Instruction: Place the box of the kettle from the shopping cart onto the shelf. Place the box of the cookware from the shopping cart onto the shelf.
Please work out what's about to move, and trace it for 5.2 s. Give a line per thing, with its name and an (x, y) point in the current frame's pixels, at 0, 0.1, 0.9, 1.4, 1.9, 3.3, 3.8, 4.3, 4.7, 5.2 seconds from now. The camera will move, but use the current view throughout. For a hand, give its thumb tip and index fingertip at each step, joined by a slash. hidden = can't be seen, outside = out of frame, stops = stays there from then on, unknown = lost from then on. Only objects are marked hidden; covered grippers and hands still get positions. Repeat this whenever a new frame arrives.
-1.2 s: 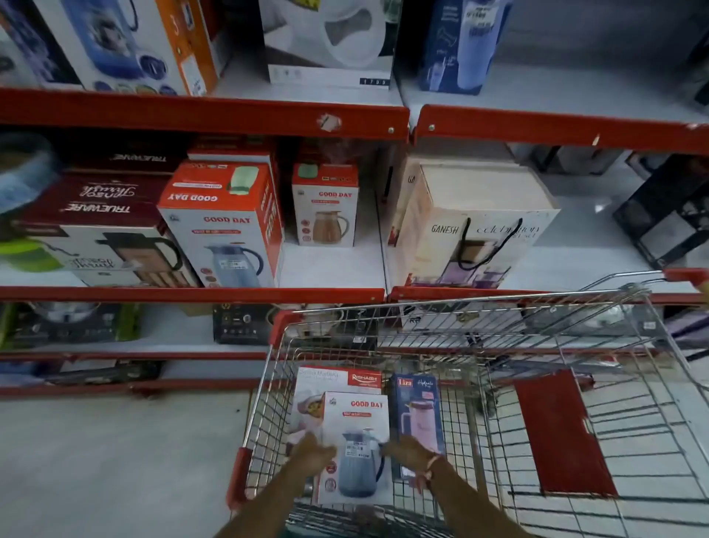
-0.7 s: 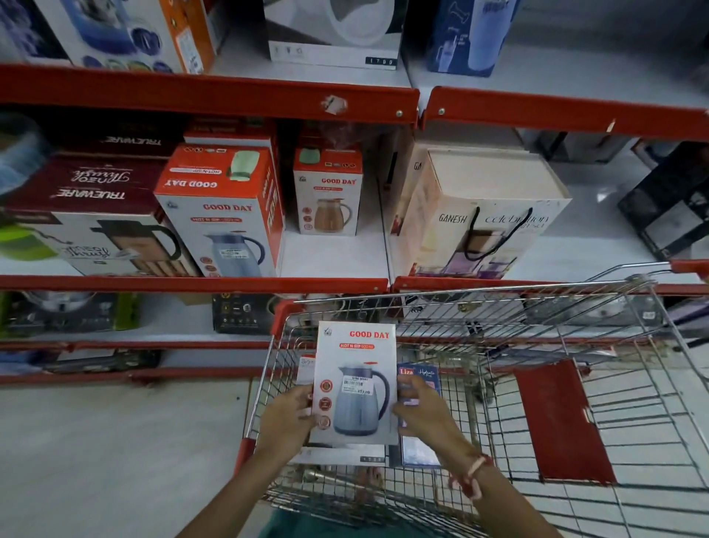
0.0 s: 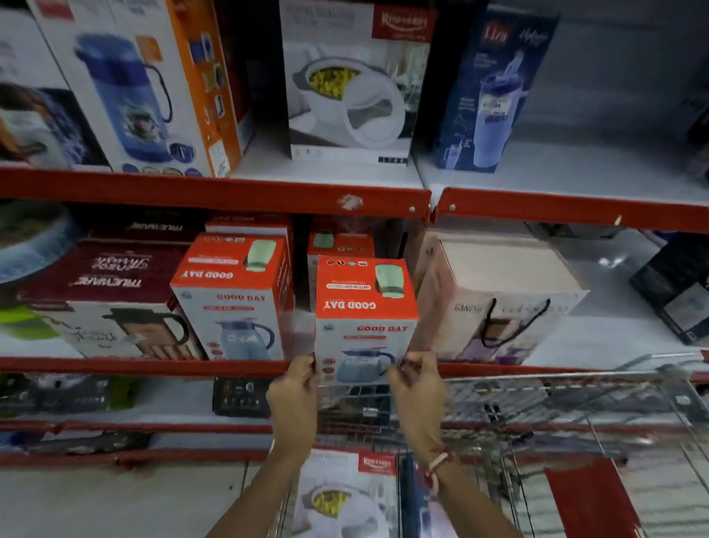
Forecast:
orange and white Good Day kettle box: (363, 319) (358, 301) (343, 308) stops
red and white Rishabh casserole box: (346, 497) (346, 497) (346, 497) (346, 504) (357, 507) (387, 57) (360, 93) (350, 110) (331, 124) (331, 124)
left hand: (318, 375)/(319, 369) (316, 354)/(314, 347) (304, 360)/(300, 353) (321, 528)/(308, 507) outside/(316, 498) (297, 100)/(266, 33) (285, 131)/(261, 87) (277, 139)/(261, 101) (302, 189)/(310, 177) (391, 433)/(396, 427)
right hand: (387, 367)/(403, 366) (380, 345)/(395, 344) (381, 371)/(385, 359) (376, 518)/(378, 519) (411, 530)/(408, 490) (479, 124)/(516, 53) (428, 133)/(454, 99) (405, 142)/(441, 93) (424, 210)/(426, 175) (444, 458)/(435, 452)

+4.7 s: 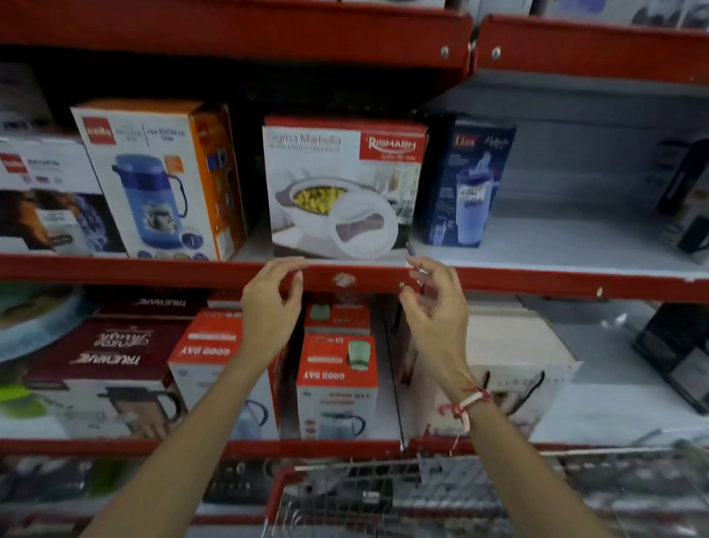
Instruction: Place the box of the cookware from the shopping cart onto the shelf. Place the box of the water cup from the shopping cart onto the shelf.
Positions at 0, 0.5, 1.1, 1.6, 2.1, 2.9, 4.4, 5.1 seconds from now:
blue Liza box with pink cup picture: outside outside outside outside outside (530, 203) (494, 194) (504, 195)
left hand: (297, 272)/(305, 261) (391, 527)/(396, 519) outside outside outside (474, 248)/(471, 199) (288, 207)/(268, 188) (491, 219)/(463, 210)
right hand: (408, 290)/(408, 259) outside outside outside outside (557, 240)/(581, 208) (386, 264)/(420, 185) (489, 263)/(529, 210)

